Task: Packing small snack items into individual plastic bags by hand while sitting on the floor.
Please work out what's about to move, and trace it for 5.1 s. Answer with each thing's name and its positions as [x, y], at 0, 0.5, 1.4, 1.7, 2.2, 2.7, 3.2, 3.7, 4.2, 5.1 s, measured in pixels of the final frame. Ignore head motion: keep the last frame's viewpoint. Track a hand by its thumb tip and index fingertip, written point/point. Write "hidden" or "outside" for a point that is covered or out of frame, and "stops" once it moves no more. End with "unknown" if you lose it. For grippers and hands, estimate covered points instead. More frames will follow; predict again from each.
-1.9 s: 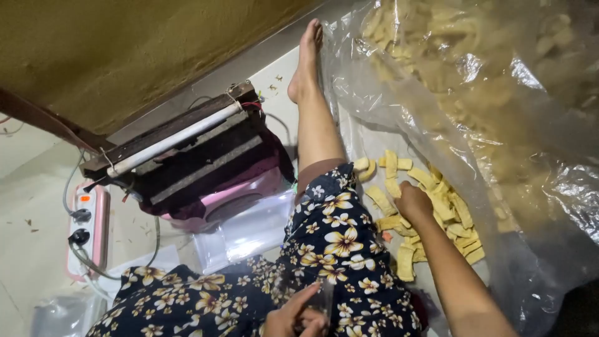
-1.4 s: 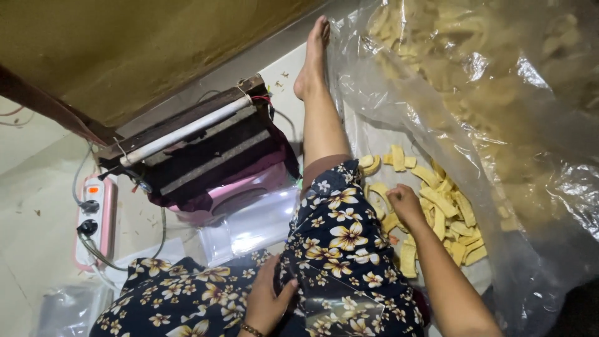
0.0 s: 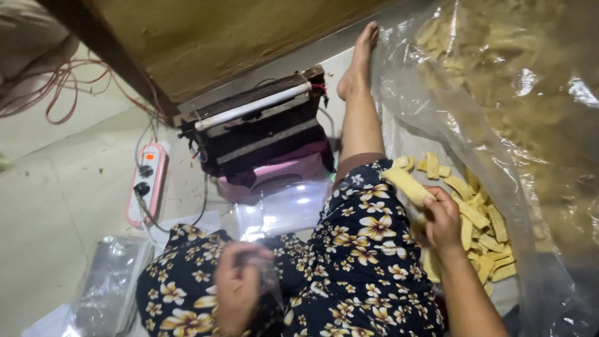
small clear plastic bag: [265, 281] [299, 257] [327, 264] [304, 255] [319, 239] [332, 290] [340, 303] [326, 290] [313, 284] [329, 269]
bunch of yellow crackers: [409, 187] [330, 245] [324, 267] [304, 255] [311, 244] [322, 288] [330, 305] [314, 283] [301, 277] [314, 281]
yellow cracker strip: [432, 165] [432, 165] [432, 165] [428, 158] [345, 210] [342, 291] [348, 317] [334, 294] [320, 287] hidden
yellow cracker strip: hidden hidden hidden hidden hidden hidden [423, 221] [430, 209] [415, 202] [331, 253]
left hand: [260, 265]/[258, 244] [301, 262]/[307, 230] [324, 286]/[326, 257] [306, 259]/[301, 229] [307, 262]/[303, 226] [334, 304]/[338, 271] [343, 314]/[349, 290] [326, 295]/[324, 261] [314, 286]/[311, 253] [332, 292]/[325, 243]
right hand: [376, 26]/[378, 30] [345, 257]/[340, 251] [360, 216]/[355, 208] [428, 170]/[434, 156] [367, 208]/[359, 195] [334, 256]/[328, 252] [375, 233]/[374, 236] [420, 211]/[427, 209] [425, 213]/[410, 199] [357, 252]/[330, 238]

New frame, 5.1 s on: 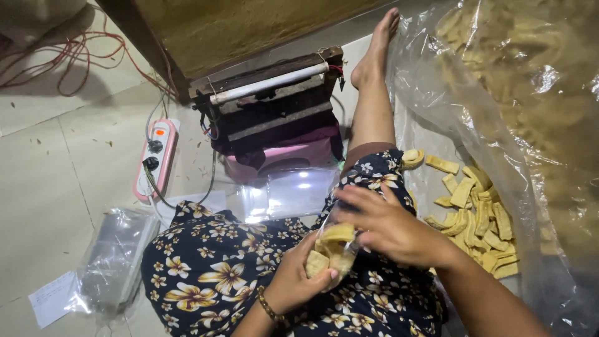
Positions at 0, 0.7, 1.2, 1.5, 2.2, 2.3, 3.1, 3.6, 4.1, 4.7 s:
small clear plastic bag: [333, 253] [331, 260] [332, 266] [338, 265] [319, 249] [319, 233] [298, 145] [293, 165] [295, 248] [252, 305]
yellow cracker strip: [338, 234] [335, 251] [333, 253] [339, 259] hidden hidden hidden hidden hidden hidden
left hand: [334, 276]/[331, 228] [322, 283]/[331, 234] [319, 266]/[321, 231] [321, 278]/[321, 272] [298, 259]/[298, 248] [294, 242]/[294, 237] [258, 111]/[260, 111] [273, 140]/[274, 140] [274, 231]/[275, 228] [240, 313]/[246, 295]
right hand: [363, 235]/[336, 223] [356, 265]/[345, 237] [367, 248]/[356, 247] [366, 274]/[367, 272] [350, 255]/[348, 250] [349, 238]/[342, 232] [308, 97]/[309, 97] [307, 127]/[305, 116] [306, 219]/[296, 217] [269, 321]/[256, 290]

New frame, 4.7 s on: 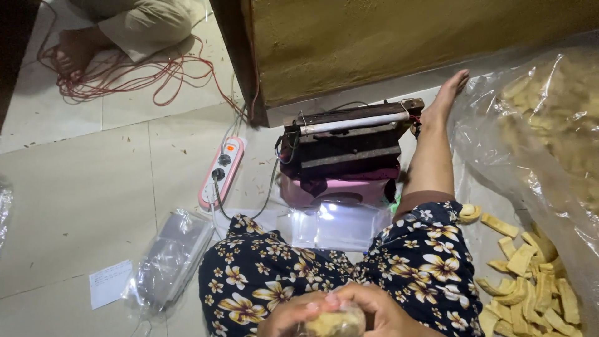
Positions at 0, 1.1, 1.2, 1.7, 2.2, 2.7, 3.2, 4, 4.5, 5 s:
small clear plastic bag: [332, 322] [186, 78] stops
small clear plastic bag: hidden hidden hidden [344, 216] [319, 252] [328, 264] [319, 271] [332, 261] [332, 258] [338, 260]
left hand: [316, 327]/[323, 311] [332, 243]/[327, 217] [331, 241]/[324, 216] [328, 222]/[327, 207] [301, 256]/[281, 226] [311, 261]/[309, 248] [301, 270]/[301, 270] [321, 264]/[319, 266] [317, 264]/[314, 266] [324, 263]/[321, 268]
right hand: outside/[331, 308] [511, 251]/[541, 246] [499, 252]/[529, 245] [486, 264]/[496, 247] [524, 261]/[547, 254] [500, 254]/[511, 245] [499, 258]/[512, 249] [491, 258]/[506, 232] [517, 250]/[516, 242] [494, 250]/[507, 252]

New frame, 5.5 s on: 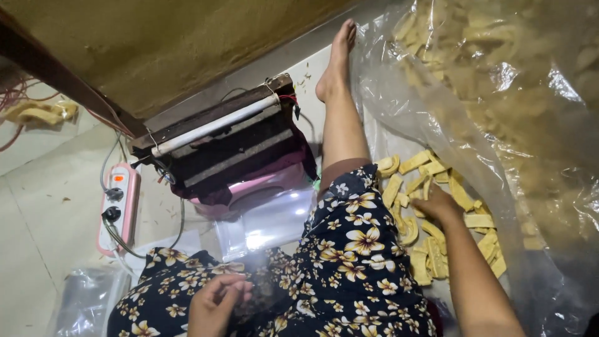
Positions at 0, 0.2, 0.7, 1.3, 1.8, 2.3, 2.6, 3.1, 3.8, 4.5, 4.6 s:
small clear plastic bag: [264, 281] [266, 279] [353, 320] [271, 309] [277, 312] [261, 313] [263, 310] [273, 302] [288, 288] [293, 291] [280, 289]
bunch of yellow crackers: [418, 185] [414, 188] [410, 183] [421, 193] [321, 281] [314, 296] [316, 299] [304, 299] [315, 290] [311, 288] [305, 286]
left hand: [240, 288]/[244, 281] [247, 288]/[246, 282] [333, 305]/[330, 284] [250, 295]/[237, 262] [251, 304]/[246, 277] [241, 316]/[247, 287] [250, 300]/[249, 294] [265, 311]/[261, 286] [295, 305]/[299, 292] [295, 305]/[299, 276] [298, 310]/[299, 276]
right hand: [417, 204]/[429, 190] [419, 202]/[426, 184] [400, 201]/[412, 179] [426, 198]/[425, 173] [352, 290]/[318, 263] [336, 299]/[309, 278] [338, 302]/[311, 281] [316, 301]/[302, 284] [317, 283]/[310, 266] [315, 287]/[302, 257] [309, 288]/[301, 254]

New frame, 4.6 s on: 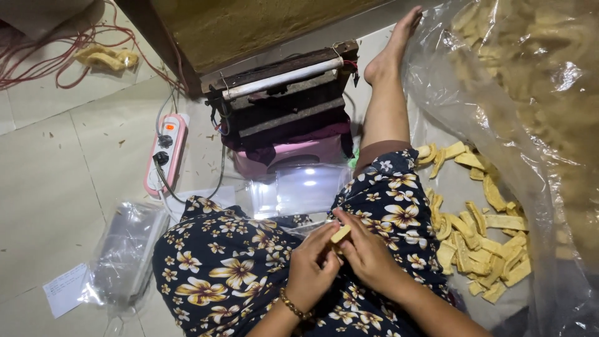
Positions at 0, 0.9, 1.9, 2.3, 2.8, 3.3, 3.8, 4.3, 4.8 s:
small clear plastic bag: [316, 234] [322, 273] [355, 257] [351, 268] [342, 268] [346, 264] [339, 261] [327, 189] [301, 136]
bunch of yellow crackers: [340, 235] [320, 279] [351, 261] [341, 270] [339, 271] [346, 265] [338, 264] [330, 191] [302, 145]
yellow cracker strip: hidden [473, 209] [391, 196] [363, 247] [351, 264] hidden hidden hidden hidden
left hand: [330, 255]/[337, 223] [324, 294]/[333, 265] [356, 282]/[354, 228] [357, 288]/[350, 240] [353, 281]/[351, 248] [326, 271]/[334, 253] [308, 261]/[310, 254] [300, 186]/[300, 183] [267, 100]/[268, 101]
right hand: [342, 238]/[339, 208] [469, 212]/[470, 204] [396, 200]/[405, 175] [370, 236]/[359, 227] [361, 261]/[357, 263] [378, 256]/[370, 256] [379, 254]/[372, 255] [347, 173]/[344, 175] [317, 90]/[318, 91]

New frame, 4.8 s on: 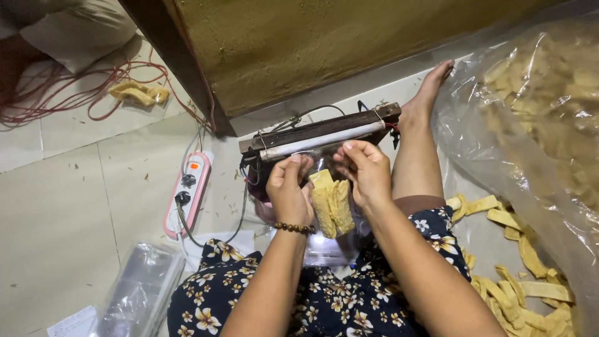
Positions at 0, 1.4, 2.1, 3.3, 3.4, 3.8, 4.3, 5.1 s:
small clear plastic bag: [329, 195] outside [255, 288] hidden hidden hidden hidden hidden
small clear plastic bag: hidden hidden hidden [307, 248] [297, 250] [291, 268] [327, 276] [329, 321]
bunch of yellow crackers: [330, 204] outside [258, 290] hidden hidden hidden hidden hidden
bunch of yellow crackers: hidden hidden hidden [474, 256] [503, 252] [494, 219] [471, 265] [420, 270]
left hand: [297, 158]/[299, 158] outside/[285, 291] outside/[153, 311] [285, 245]/[275, 223] [274, 249]/[270, 228] [271, 256]/[262, 233] [313, 276]/[319, 254] [327, 313]/[313, 278]
right hand: [348, 146]/[349, 146] outside/[328, 307] [296, 301]/[291, 272] [467, 261]/[477, 257] [494, 257]/[507, 251] [488, 233]/[494, 220] [482, 281]/[477, 231] [449, 273]/[434, 241]

